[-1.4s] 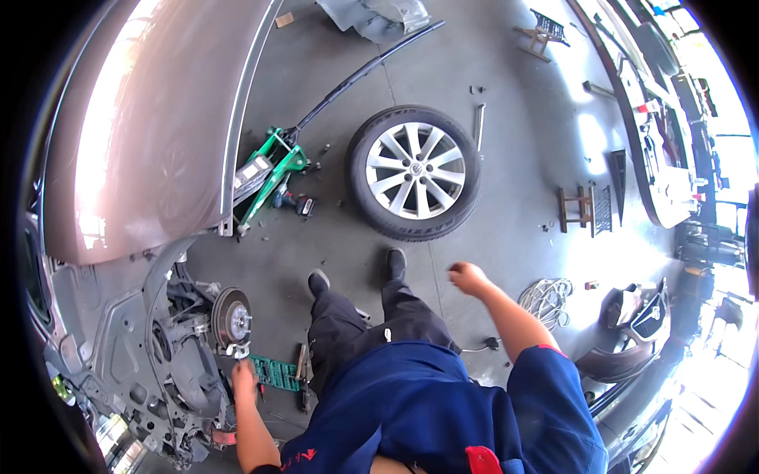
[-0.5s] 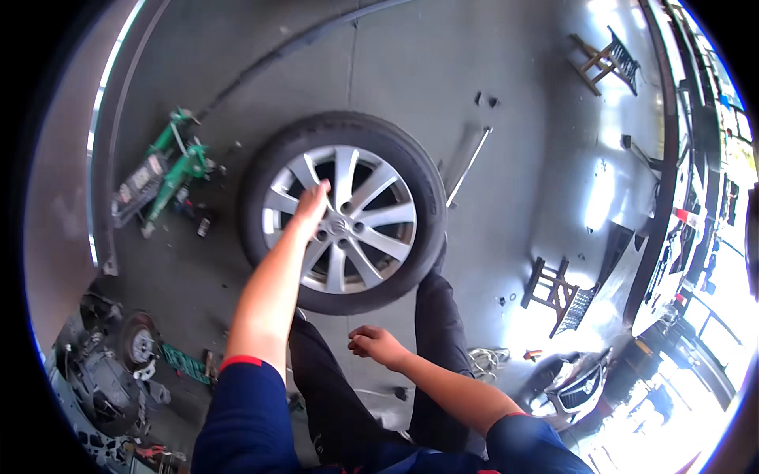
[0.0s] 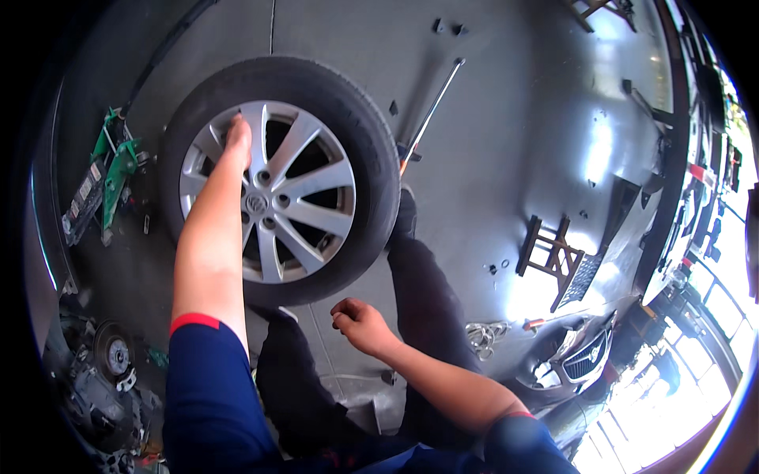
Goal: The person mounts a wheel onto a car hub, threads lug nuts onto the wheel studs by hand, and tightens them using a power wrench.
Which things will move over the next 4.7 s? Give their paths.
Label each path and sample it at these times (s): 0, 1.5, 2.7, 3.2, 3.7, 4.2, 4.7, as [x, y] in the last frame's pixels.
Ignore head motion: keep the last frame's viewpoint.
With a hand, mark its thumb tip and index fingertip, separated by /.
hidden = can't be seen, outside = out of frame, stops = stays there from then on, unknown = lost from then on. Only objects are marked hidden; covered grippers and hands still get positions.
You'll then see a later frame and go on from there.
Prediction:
car wheel with silver alloy rim: [277, 186] [212, 432] [137, 413] [142, 410] [134, 406] [116, 394] [131, 405]
left hand: [237, 111]/[251, 118] [260, 437]/[254, 425] [141, 405]/[148, 403] [169, 410]/[174, 400] [188, 421]/[190, 415] [136, 408]/[135, 406] [172, 415]/[172, 409]
right hand: [336, 313]/[335, 314] [235, 433]/[221, 408] [114, 377]/[111, 355] [122, 404]/[114, 390] [109, 393]/[109, 393] [83, 326]/[81, 312] [108, 392]/[103, 379]

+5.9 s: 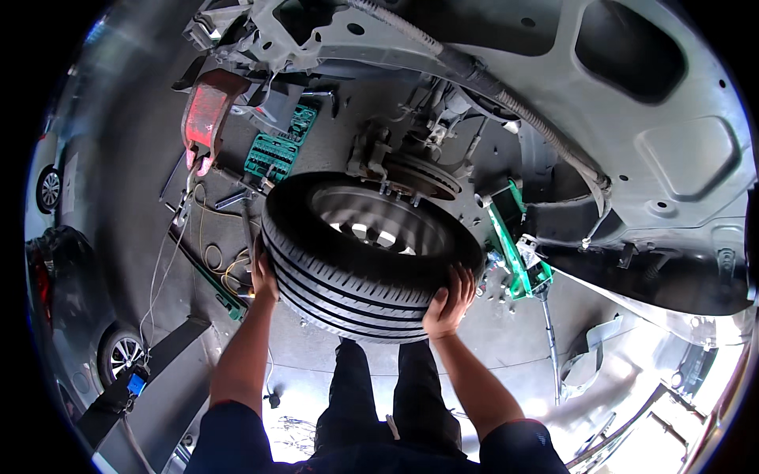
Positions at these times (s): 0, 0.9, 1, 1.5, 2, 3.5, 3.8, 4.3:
car wheel with silver alloy rim: [370, 256] [373, 242] [379, 240] [400, 217] [395, 181] [399, 186] stops
left hand: [263, 254]/[260, 236] [264, 243]/[263, 228] [264, 242]/[268, 232] [317, 209]/[297, 201] [296, 149]/[293, 157] [293, 150]/[291, 156] [295, 151]/[290, 156] [298, 199]/[302, 209]
right hand: [441, 288]/[453, 267] [445, 294]/[463, 278] [452, 280]/[470, 263] [511, 236]/[514, 226] [507, 174]/[505, 176] [499, 179]/[503, 177] [501, 181]/[504, 178] [511, 187]/[515, 187]

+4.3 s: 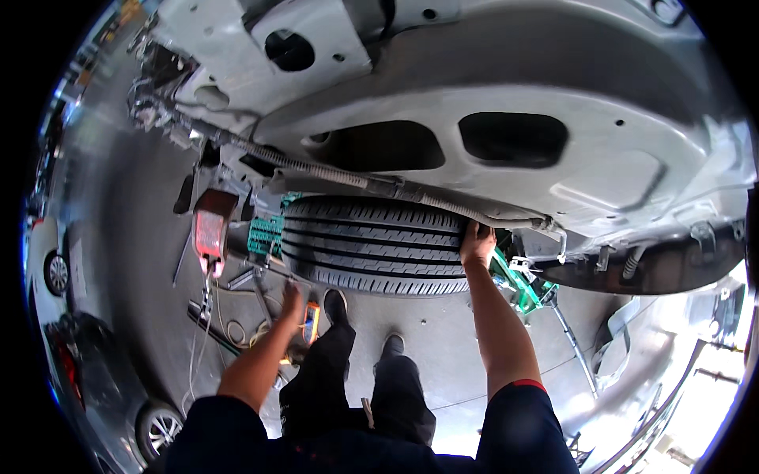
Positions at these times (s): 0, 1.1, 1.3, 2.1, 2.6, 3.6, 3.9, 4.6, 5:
car wheel with silver alloy rim: [377, 244] [383, 216] [381, 216] [380, 223] [386, 224] [391, 234] [391, 241] [401, 254] [398, 253]
left hand: [290, 276]/[296, 282] [334, 265]/[333, 253] [323, 262]/[323, 249] [368, 263]/[365, 255] [369, 275]/[374, 260] [379, 283]/[388, 273] [375, 278]/[384, 265] [358, 261]/[367, 246] [352, 257]/[358, 241]
right hand: [476, 219]/[481, 215] [395, 267]/[403, 254] [386, 266]/[398, 253] [367, 256]/[385, 241] [401, 266]/[402, 259] [403, 264]/[400, 255] [404, 263]/[406, 259] [416, 265]/[410, 259] [416, 263]/[411, 257]

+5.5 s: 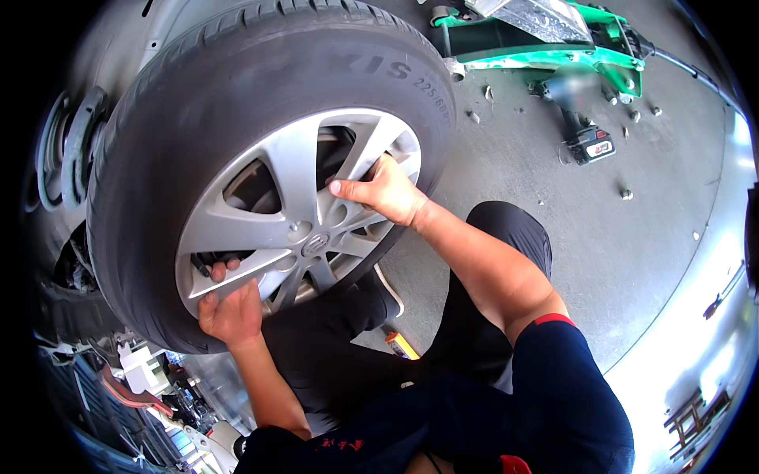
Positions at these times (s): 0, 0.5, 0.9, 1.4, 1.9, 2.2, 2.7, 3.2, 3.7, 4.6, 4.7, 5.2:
car wheel with silver alloy rim: [275, 184] [279, 176] [288, 175] [308, 175] [288, 181] [278, 181] [286, 180] [288, 190] [272, 191] [234, 199] [237, 195] [194, 202]
chrome lug nut: [625, 193] [625, 193] [625, 193] [625, 193] [625, 193] [625, 193] [625, 193] [631, 200] [561, 176] [302, 239] stops
left hand: [211, 303]/[206, 270] [212, 304]/[203, 263] [213, 320]/[215, 286] unknown
right hand: [333, 188]/[333, 169] [337, 193]/[333, 170] [337, 189]/[334, 174] [341, 200]/[336, 180] [344, 186]/[336, 173] [341, 189]/[335, 176] [345, 185]/[341, 173] [608, 195]/[623, 183] [553, 180]/[558, 171] [319, 228]/[316, 238] [320, 227]/[316, 238] [323, 230]/[313, 255]

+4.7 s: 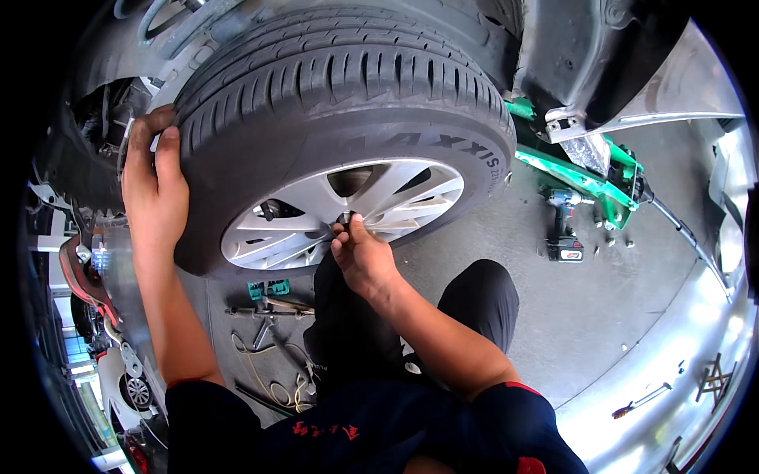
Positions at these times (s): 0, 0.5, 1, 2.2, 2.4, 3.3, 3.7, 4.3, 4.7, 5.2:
car wheel with silver alloy rim: [344, 156] [337, 143] [329, 141] [310, 165] [307, 163] [334, 146] [335, 146] [312, 171] [321, 165] [297, 165]
chrome lug nut: [346, 218] [342, 221] [333, 221] [344, 223] [345, 219] [350, 215] [345, 218] [319, 223] [345, 215] [344, 220]
left hand: [165, 131]/[168, 120] [164, 136]/[168, 119] [159, 140]/[161, 124] [192, 125]/[176, 117] [189, 118]/[170, 110] [187, 114]/[182, 104] [178, 119]/[170, 109] [133, 149]/[138, 128] [147, 127]/[155, 109] [123, 133]/[133, 119]
right hand: [356, 215]/[345, 221] [359, 218]/[335, 234] [351, 219]/[337, 235] [358, 216]/[352, 229] [363, 210]/[355, 222] [365, 214]/[351, 223] [355, 217]/[349, 225] [318, 216]/[303, 226] [342, 210]/[323, 224] [577, 236]/[586, 224]

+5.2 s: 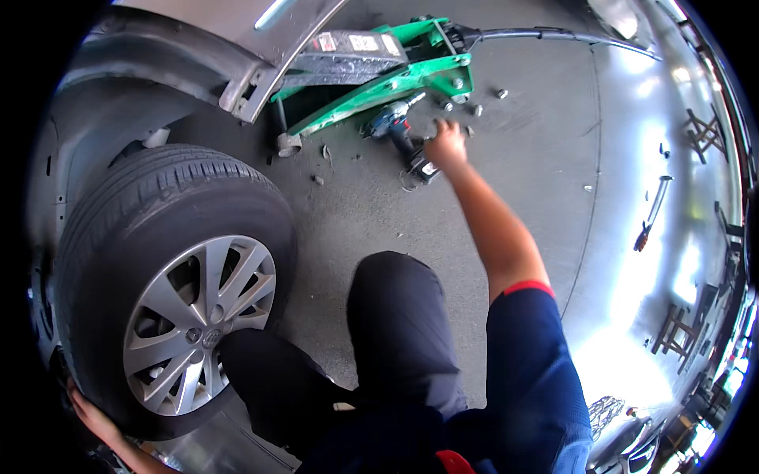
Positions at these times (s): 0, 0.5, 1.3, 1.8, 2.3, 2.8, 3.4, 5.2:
car wheel with silver alloy rim: [180, 296] [179, 301] [177, 312] [186, 315] stops
chrome lug nut: [447, 105] [382, 164] [274, 282] [273, 282] [276, 279] [257, 303] [232, 321] [232, 317]
right hand: [432, 142]/[434, 122] [452, 121]/[451, 115] [277, 264]/[281, 268] [271, 256]/[267, 265] [273, 247]/[288, 252] [256, 277]/[267, 279] [232, 323]/[237, 311] [250, 345]/[254, 331]

